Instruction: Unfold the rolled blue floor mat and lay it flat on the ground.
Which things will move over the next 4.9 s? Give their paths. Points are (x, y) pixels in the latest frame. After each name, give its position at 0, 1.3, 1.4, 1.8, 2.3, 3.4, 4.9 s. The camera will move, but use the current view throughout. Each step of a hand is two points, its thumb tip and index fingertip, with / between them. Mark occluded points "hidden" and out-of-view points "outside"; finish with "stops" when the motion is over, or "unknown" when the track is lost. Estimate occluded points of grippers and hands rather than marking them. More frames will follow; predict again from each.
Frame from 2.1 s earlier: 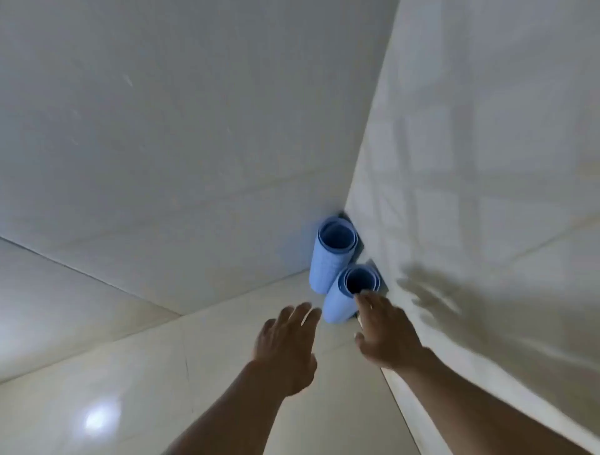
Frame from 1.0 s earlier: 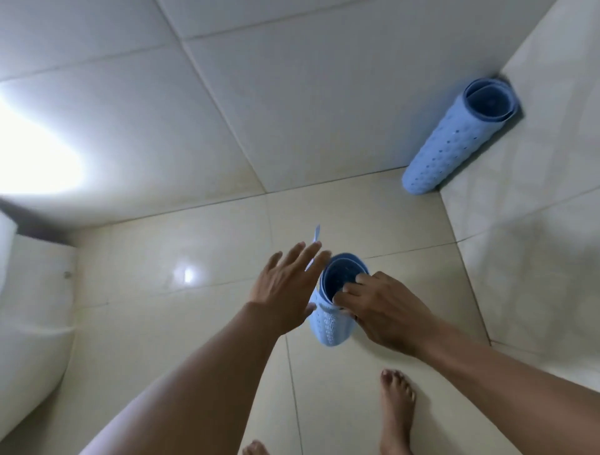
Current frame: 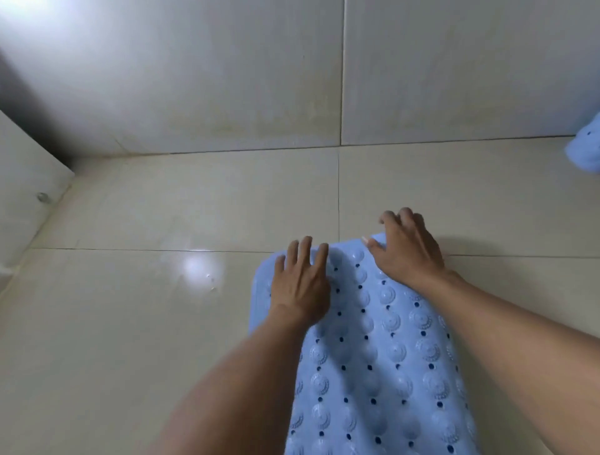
blue rubber floor mat: (366, 356) (365, 385) (366, 383) (373, 376) (395, 373) (386, 337) (387, 329)
left hand: (327, 276)/(323, 246) (366, 385)/(335, 313) (365, 383)/(333, 311) (360, 373)/(331, 302) (418, 416)/(376, 321) (397, 366)/(360, 291) (464, 276)/(442, 237)
right hand: (368, 240)/(385, 227) (436, 314)/(466, 314) (456, 317)/(475, 317) (495, 320)/(516, 314) (568, 306)/outside (474, 345)/(503, 304) (485, 269)/(490, 242)

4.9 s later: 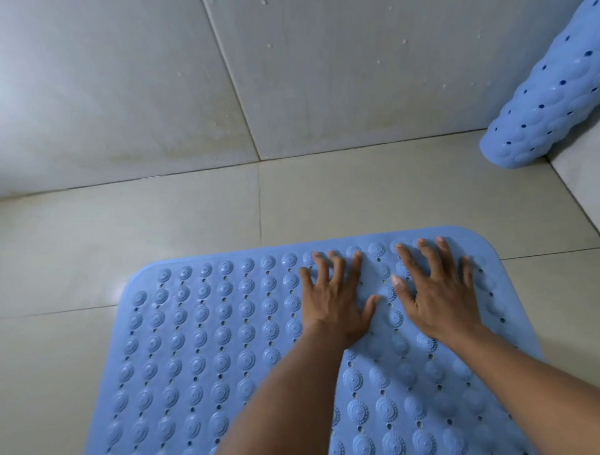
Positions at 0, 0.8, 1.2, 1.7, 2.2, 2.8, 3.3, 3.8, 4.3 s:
left hand: (376, 293)/(355, 251) (181, 310)/(169, 275) (187, 311)/(172, 277) (184, 323)/(162, 291) (400, 412)/(377, 356) (410, 406)/(390, 351) (425, 409)/(401, 355) outside/(181, 400) (183, 423)/(162, 376)
right hand: (398, 279)/(403, 247) (218, 306)/(222, 275) (218, 306)/(222, 273) (226, 332)/(227, 292) (438, 399)/(438, 352) (442, 382)/(451, 339) (454, 386)/(461, 340) outside/(286, 408) (213, 422)/(221, 369)

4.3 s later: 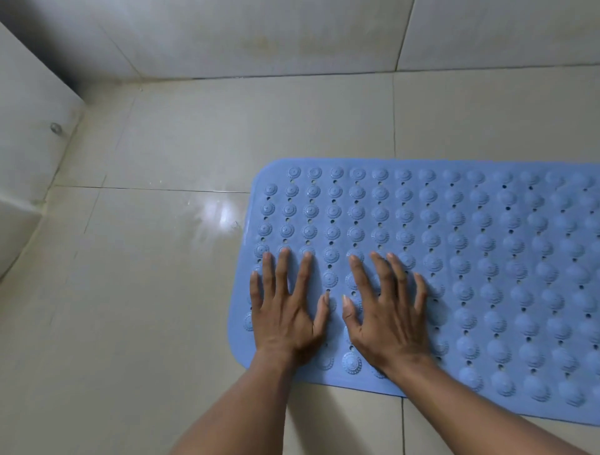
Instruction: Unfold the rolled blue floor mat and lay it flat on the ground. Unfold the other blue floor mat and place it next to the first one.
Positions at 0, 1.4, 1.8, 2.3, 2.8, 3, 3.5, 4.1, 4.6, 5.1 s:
blue rubber floor mat: outside outside outside outside outside outside (407, 173) (386, 216) (432, 236) (450, 304)
left hand: (324, 294)/(304, 255) (440, 339)/(403, 305) outside unknown
right hand: (349, 300)/(360, 259) (517, 349)/(504, 328) outside outside outside outside outside outside outside unknown

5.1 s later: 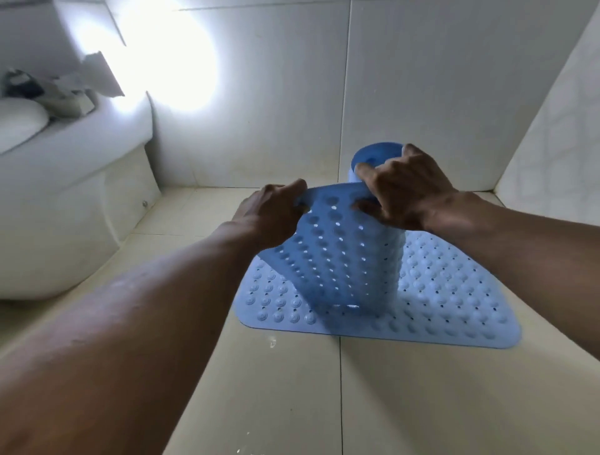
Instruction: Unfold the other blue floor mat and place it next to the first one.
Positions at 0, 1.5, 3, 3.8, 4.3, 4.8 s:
blue rubber floor mat: (345, 244) outside outside outside outside outside
left hand: (306, 202)/(299, 200) (302, 394)/(292, 357) (334, 443)/(314, 373) (347, 453)/(322, 380) (349, 449)/(323, 382) outside/(312, 392)
right hand: (353, 199)/(364, 172) (350, 352)/(402, 357) (458, 386)/(523, 389) (512, 394)/(560, 400) (438, 432)/(465, 396) (429, 440)/(455, 414)

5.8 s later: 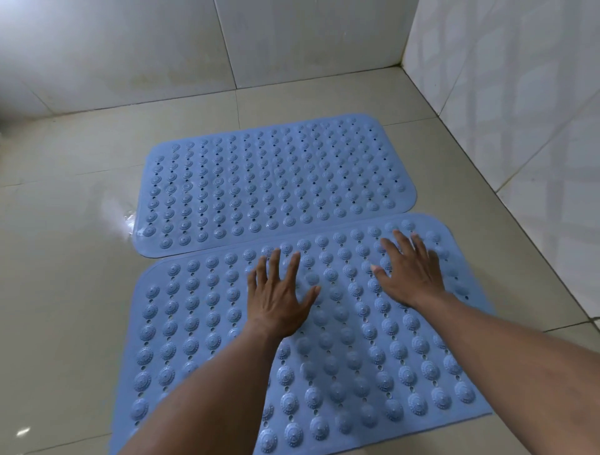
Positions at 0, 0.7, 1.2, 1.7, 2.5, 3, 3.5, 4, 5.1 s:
left hand: (317, 284)/(296, 249) (353, 274)/(339, 245) (366, 262)/(344, 234) (269, 316)/(255, 282) (222, 296)/(215, 268) (216, 284)/(206, 256) (344, 339)/(331, 314) (400, 331)/(385, 293) (276, 356)/(266, 322)
right hand: (375, 263)/(384, 237) (384, 256)/(385, 233) (383, 255)/(382, 237) (302, 323)/(306, 299) (237, 286)/(240, 259) (236, 292)/(238, 265) (381, 326)/(380, 296) (419, 303)/(420, 276) (344, 345)/(346, 316)

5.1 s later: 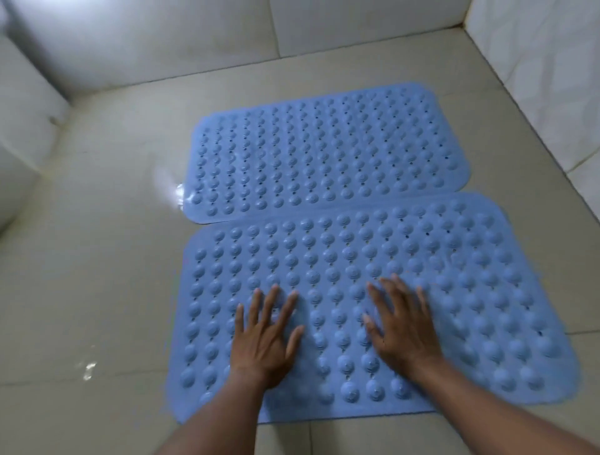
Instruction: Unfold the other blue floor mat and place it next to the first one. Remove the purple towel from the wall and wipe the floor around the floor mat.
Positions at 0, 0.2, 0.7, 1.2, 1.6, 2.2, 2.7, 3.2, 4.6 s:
left hand: (300, 324)/(291, 292) (252, 327)/(242, 292) (252, 350)/(241, 312) (255, 348)/(245, 312) (254, 351)/(244, 312) (254, 341)/(237, 305) (276, 212)/(270, 175) unknown
right hand: (368, 318)/(372, 290) (296, 324)/(296, 296) (286, 328)/(292, 300) (284, 323)/(291, 302) (288, 322)/(290, 298) (281, 340)/(286, 310) (312, 200)/(310, 180) unknown

